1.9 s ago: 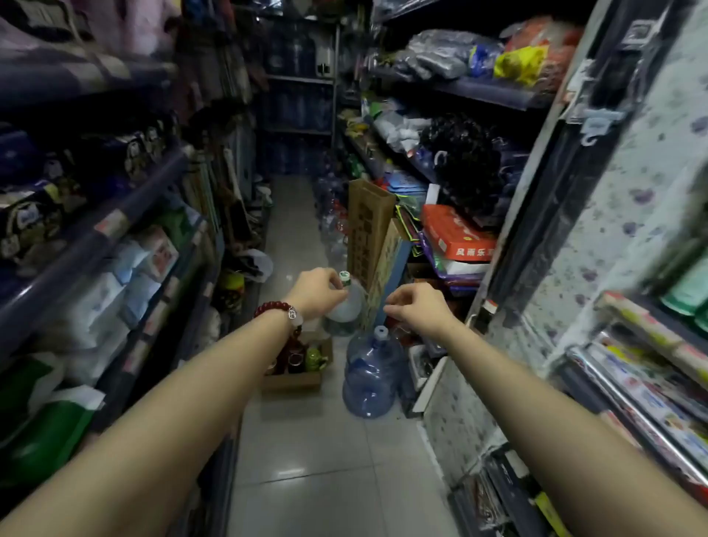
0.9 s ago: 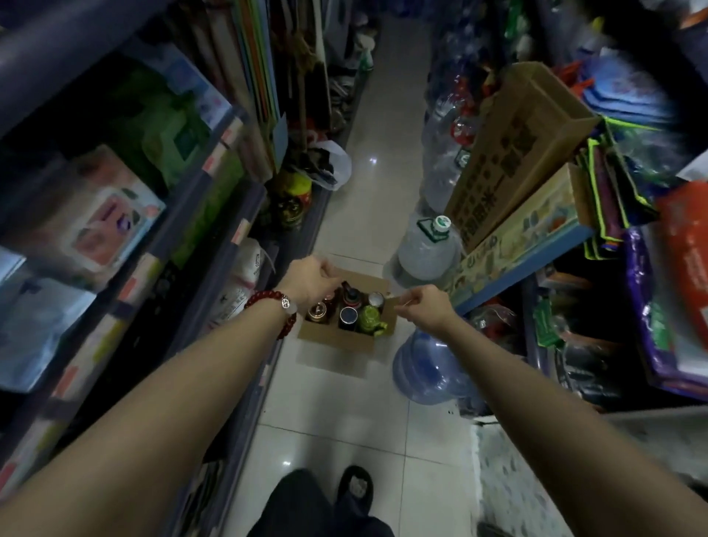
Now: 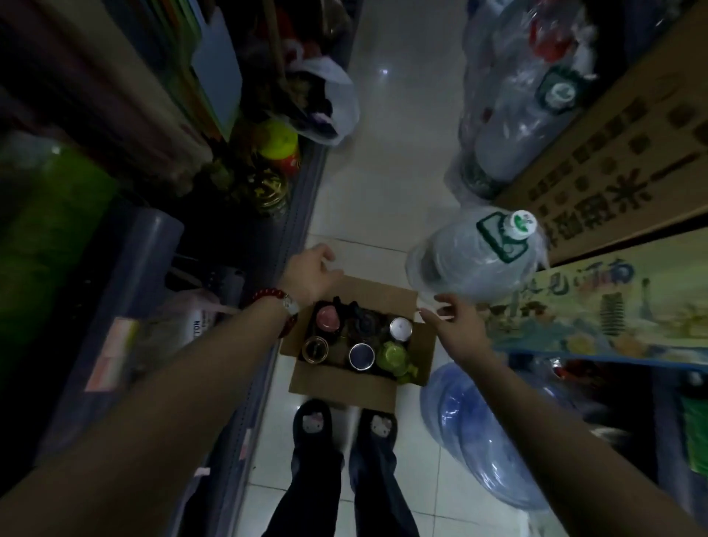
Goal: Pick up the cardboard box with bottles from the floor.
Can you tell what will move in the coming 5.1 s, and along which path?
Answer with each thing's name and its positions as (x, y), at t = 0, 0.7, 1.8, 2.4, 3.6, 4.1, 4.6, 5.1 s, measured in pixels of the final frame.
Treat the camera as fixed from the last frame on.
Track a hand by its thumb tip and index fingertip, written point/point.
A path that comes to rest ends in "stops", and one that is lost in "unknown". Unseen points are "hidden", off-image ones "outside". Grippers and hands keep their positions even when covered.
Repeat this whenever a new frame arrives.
open cardboard box: (355, 344) (351, 345) (426, 283) (570, 288) outside outside hidden hidden
left hand: (342, 272)/(333, 264) (316, 317)/(307, 310) (350, 194)/(342, 197) (542, 107)/(495, 135) outside unknown
right hand: (422, 313)/(433, 303) (408, 339)/(422, 336) (584, 294)/(602, 263) outside unknown

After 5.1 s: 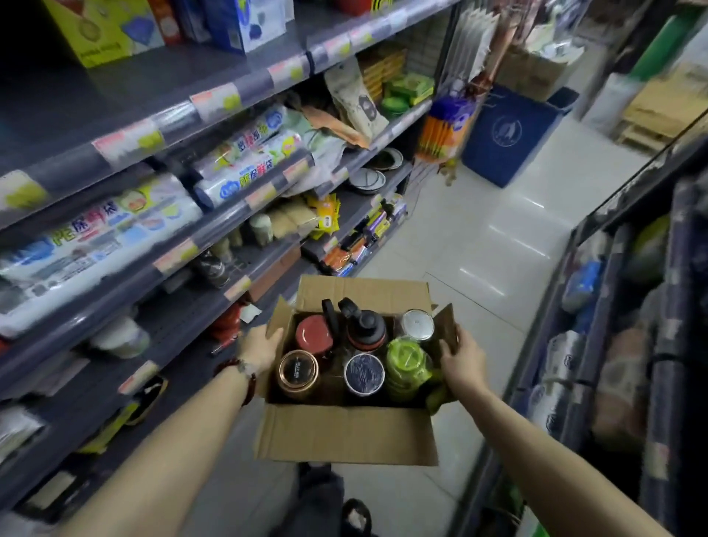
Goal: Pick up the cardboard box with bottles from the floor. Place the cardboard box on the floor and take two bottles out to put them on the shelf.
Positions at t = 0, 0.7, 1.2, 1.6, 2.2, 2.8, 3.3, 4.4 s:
open cardboard box: (356, 371) (298, 328) (256, 422) outside outside outside stops
red bottle with black label: (315, 337) (315, 337) (315, 337) (315, 337) (315, 337) (315, 337) (315, 337) outside
green sports bottle: (406, 367) (406, 367) (406, 367) (406, 367) (406, 367) (406, 367) (406, 367) outside
left hand: (279, 328)/(274, 330) (219, 340)/(220, 354) (177, 524)/(187, 521) outside outside outside outside outside
right hand: (442, 342)/(445, 326) (342, 264)/(337, 253) (253, 327)/(235, 317) (168, 470)/(143, 456) outside outside outside outside

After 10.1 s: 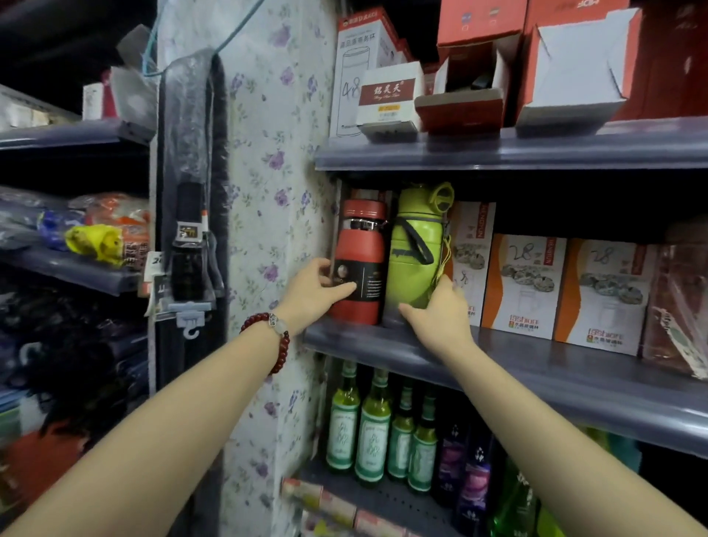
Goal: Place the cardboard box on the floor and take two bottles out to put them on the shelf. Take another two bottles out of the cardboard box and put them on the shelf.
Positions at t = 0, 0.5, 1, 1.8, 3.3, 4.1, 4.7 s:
left hand: (354, 286)/(335, 266) (254, 400)/(251, 384) outside outside unknown
right hand: (400, 307)/(433, 287) (290, 392)/(297, 377) outside outside outside outside outside/(182, 495)

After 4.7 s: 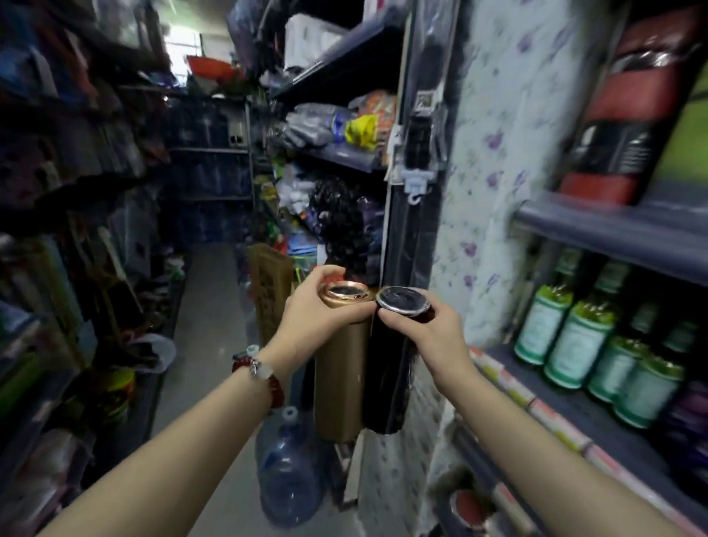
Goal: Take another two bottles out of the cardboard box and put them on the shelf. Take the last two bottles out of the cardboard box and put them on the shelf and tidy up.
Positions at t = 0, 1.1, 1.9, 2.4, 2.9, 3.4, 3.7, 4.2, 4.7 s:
gold thermos: (342, 363) outside outside outside outside outside outside outside hidden
dark navy thermos: (393, 360) outside outside outside outside outside outside hidden hidden

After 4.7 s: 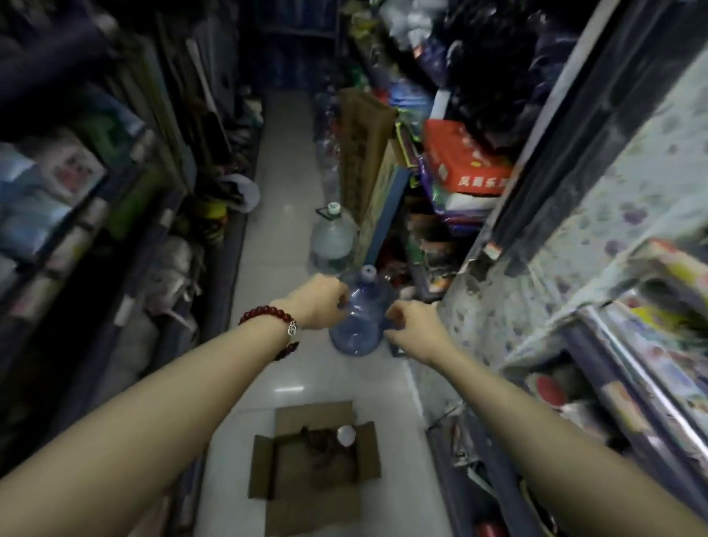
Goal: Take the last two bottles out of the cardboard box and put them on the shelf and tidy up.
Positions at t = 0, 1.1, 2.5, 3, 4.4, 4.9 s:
clear leaf-print bottle with black and orange lid: (322, 445) (318, 444) (327, 382) (427, 232) hidden hidden
clear bottle with silver lid: (345, 437) (345, 436) (358, 378) (479, 237) hidden hidden
left hand: (344, 307)/(340, 305) (328, 463)/(314, 429) (340, 372)/(320, 341) (449, 214)/(425, 163) unknown
right hand: (391, 332)/(393, 328) (335, 454)/(353, 429) (349, 377)/(370, 364) (455, 207)/(479, 194) unknown

